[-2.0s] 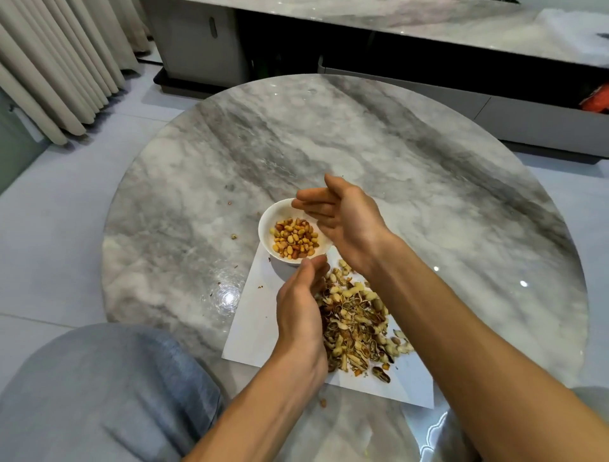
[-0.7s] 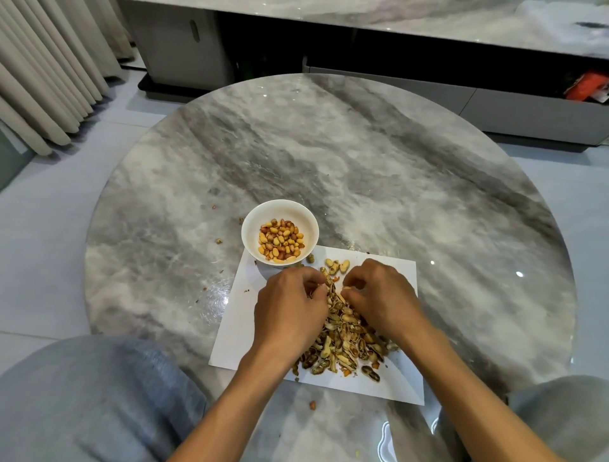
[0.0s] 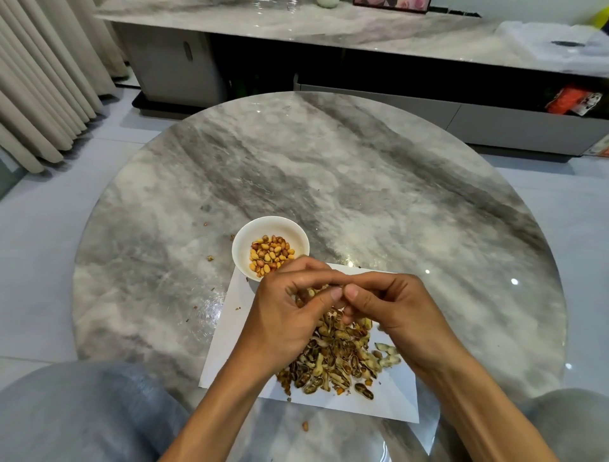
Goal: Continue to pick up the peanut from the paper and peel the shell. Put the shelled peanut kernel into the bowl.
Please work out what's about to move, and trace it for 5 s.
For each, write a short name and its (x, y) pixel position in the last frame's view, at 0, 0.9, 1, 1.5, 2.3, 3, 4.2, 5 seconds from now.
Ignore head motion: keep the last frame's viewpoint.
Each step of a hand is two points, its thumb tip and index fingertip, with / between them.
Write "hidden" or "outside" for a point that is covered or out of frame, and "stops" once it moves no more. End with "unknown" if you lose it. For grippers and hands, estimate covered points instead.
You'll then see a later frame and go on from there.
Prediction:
left hand: (341, 290)/(351, 276) (346, 285)/(351, 259) (343, 288)/(347, 264) (342, 286)/(347, 263) (333, 287)/(343, 270) (340, 292)/(345, 277) (345, 291)/(348, 268) (342, 278)/(348, 263)
right hand: (347, 292)/(335, 287) (349, 280)/(333, 275) (346, 285)/(331, 277) (347, 285)/(342, 277) (346, 288)/(334, 284) (347, 287)/(342, 290) (350, 283)/(340, 281) (352, 281)/(333, 274)

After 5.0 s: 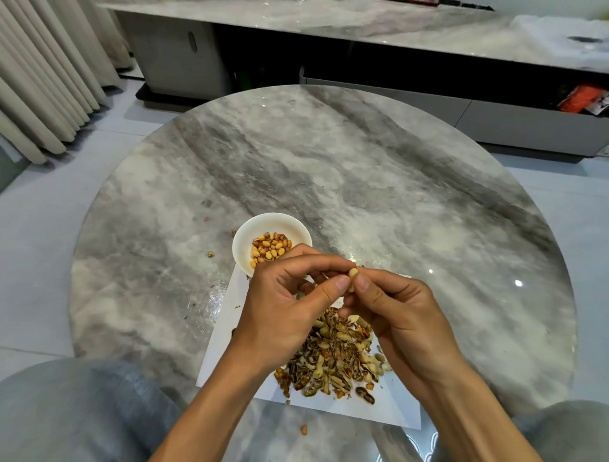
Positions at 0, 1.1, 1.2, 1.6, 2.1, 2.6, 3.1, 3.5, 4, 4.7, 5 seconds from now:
peanut in shell: (353, 274) hidden hidden (348, 281) (349, 283) (344, 273) (353, 292) (332, 299) hidden hidden hidden
left hand: (346, 280)/(353, 265) (355, 288)/(353, 267) (350, 285)/(354, 266) (348, 291)/(355, 262) (350, 294)/(354, 270) (344, 283)/(347, 263) (349, 293)/(355, 278) (337, 298)/(340, 277) (358, 319)/(368, 314) (326, 280)/(330, 309) (327, 279)/(345, 290)
right hand: (356, 284)/(337, 275) (340, 288)/(329, 276) (339, 287)/(329, 275) (350, 282)/(336, 273) (353, 283)/(348, 277) (351, 278)/(340, 276) (351, 282)/(337, 285) (353, 312)/(345, 291) (360, 300)/(337, 290) (340, 316)/(323, 297) (341, 315)/(339, 294)

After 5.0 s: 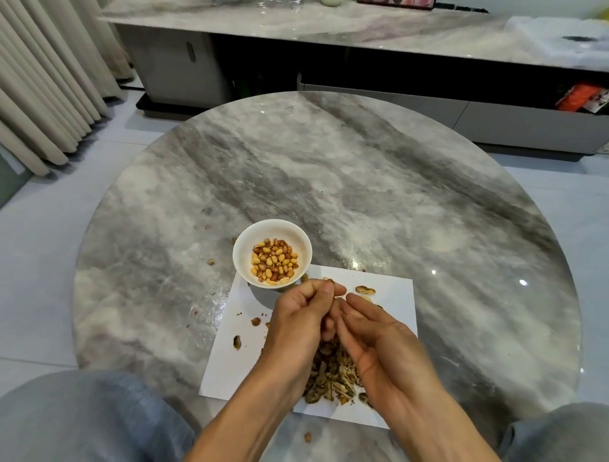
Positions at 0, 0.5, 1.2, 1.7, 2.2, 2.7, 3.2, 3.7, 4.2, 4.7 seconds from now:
left hand: (327, 285)/(345, 295) (320, 307)/(336, 284) (307, 276)/(325, 241) (360, 317)/(373, 299) (343, 306)/(348, 311) (322, 303)/(336, 283) (328, 305)/(337, 284) (319, 313)/(338, 283) (283, 241)/(274, 229) (279, 330)/(276, 323)
right hand: (342, 321)/(339, 299) (357, 311)/(351, 292) (359, 317)/(355, 288) (354, 312)/(347, 276) (345, 304)/(325, 290) (349, 300)/(335, 291) (362, 300)/(350, 287) (367, 299)/(357, 283) (361, 293)/(355, 277) (327, 313)/(322, 299)

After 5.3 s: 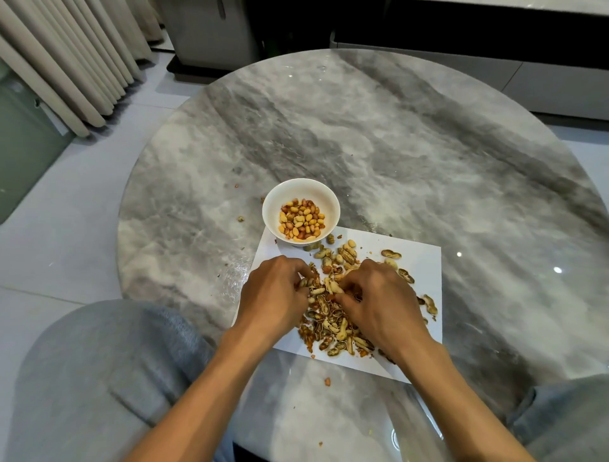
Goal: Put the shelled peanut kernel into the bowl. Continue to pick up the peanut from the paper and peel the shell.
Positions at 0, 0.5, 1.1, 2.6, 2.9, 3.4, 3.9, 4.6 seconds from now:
peanut in shell: hidden hidden hidden (368, 235) (366, 252) (372, 238) (356, 244) (345, 258)
left hand: (307, 281)/(312, 267) (318, 265)/(338, 257) (331, 262)/(330, 260) (376, 252)/(373, 224) (368, 262)/(374, 232) (365, 251)/(369, 223) (352, 242)/(367, 234) (346, 274)/(352, 242)
right hand: (334, 287)/(341, 284) (360, 277)/(364, 279) (363, 263)/(362, 257) (369, 243)/(359, 233) (370, 258)/(365, 252) (383, 241)/(369, 235) (359, 249)/(353, 236) (355, 273)/(342, 259)

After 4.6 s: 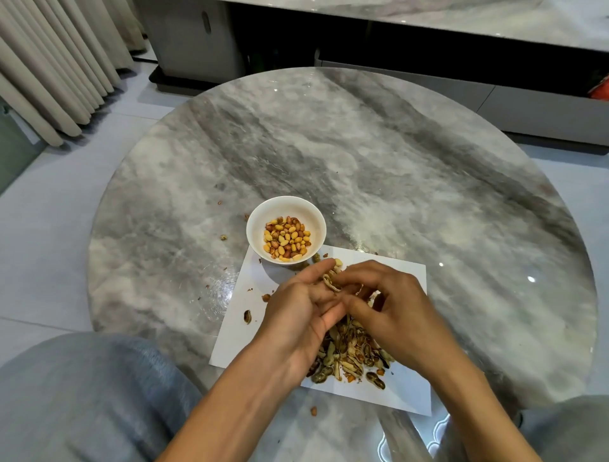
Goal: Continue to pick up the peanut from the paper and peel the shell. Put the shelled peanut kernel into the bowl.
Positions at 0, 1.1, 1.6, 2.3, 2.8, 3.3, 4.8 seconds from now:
peanut kernel: hidden (317, 299) (317, 296) (333, 287) (341, 289) (322, 291) hidden
left hand: (332, 298)/(338, 263) (315, 266)/(342, 266) (313, 263)/(345, 269) (323, 287)/(338, 271) (327, 283)/(340, 266) (322, 272)/(352, 264) (339, 291)/(349, 255)
right hand: (342, 296)/(329, 283) (354, 277)/(349, 263) (324, 302)/(316, 290) (323, 233)/(321, 233) (358, 282)/(350, 272) (322, 303)/(316, 282) (346, 306)/(331, 295)

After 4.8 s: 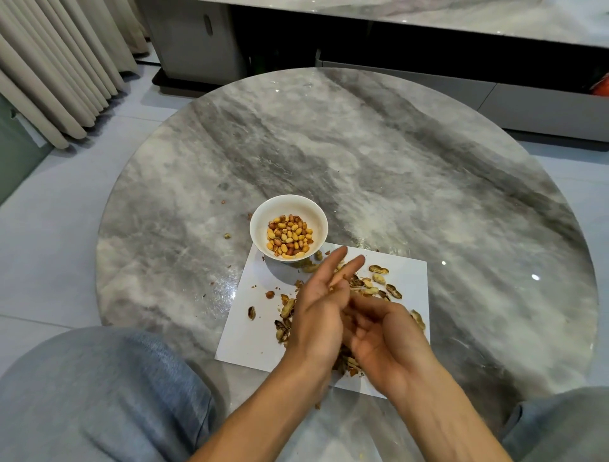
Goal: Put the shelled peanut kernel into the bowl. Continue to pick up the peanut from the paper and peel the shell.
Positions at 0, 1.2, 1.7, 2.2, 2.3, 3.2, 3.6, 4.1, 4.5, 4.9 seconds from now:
peanut in shell: hidden (331, 267) (317, 272) (330, 274) (332, 275) (343, 269) (339, 268) (339, 269) (343, 282) (347, 281)
left hand: (341, 286)/(351, 251) (295, 306)/(292, 299) (304, 278)/(308, 266) (324, 279)/(330, 268) (326, 281)/(333, 269) (341, 277)/(345, 256) (340, 279)/(342, 257) (338, 277)/(345, 254) (340, 293)/(346, 267) (347, 294)/(346, 269)
right hand: (349, 301)/(334, 290) (325, 269)/(319, 258) (314, 276)/(315, 273) (331, 291)/(320, 280) (334, 288)/(322, 282) (341, 277)/(324, 267) (338, 285)/(322, 273) (339, 281)/(328, 268) (340, 292)/(337, 280) (349, 289)/(339, 280)

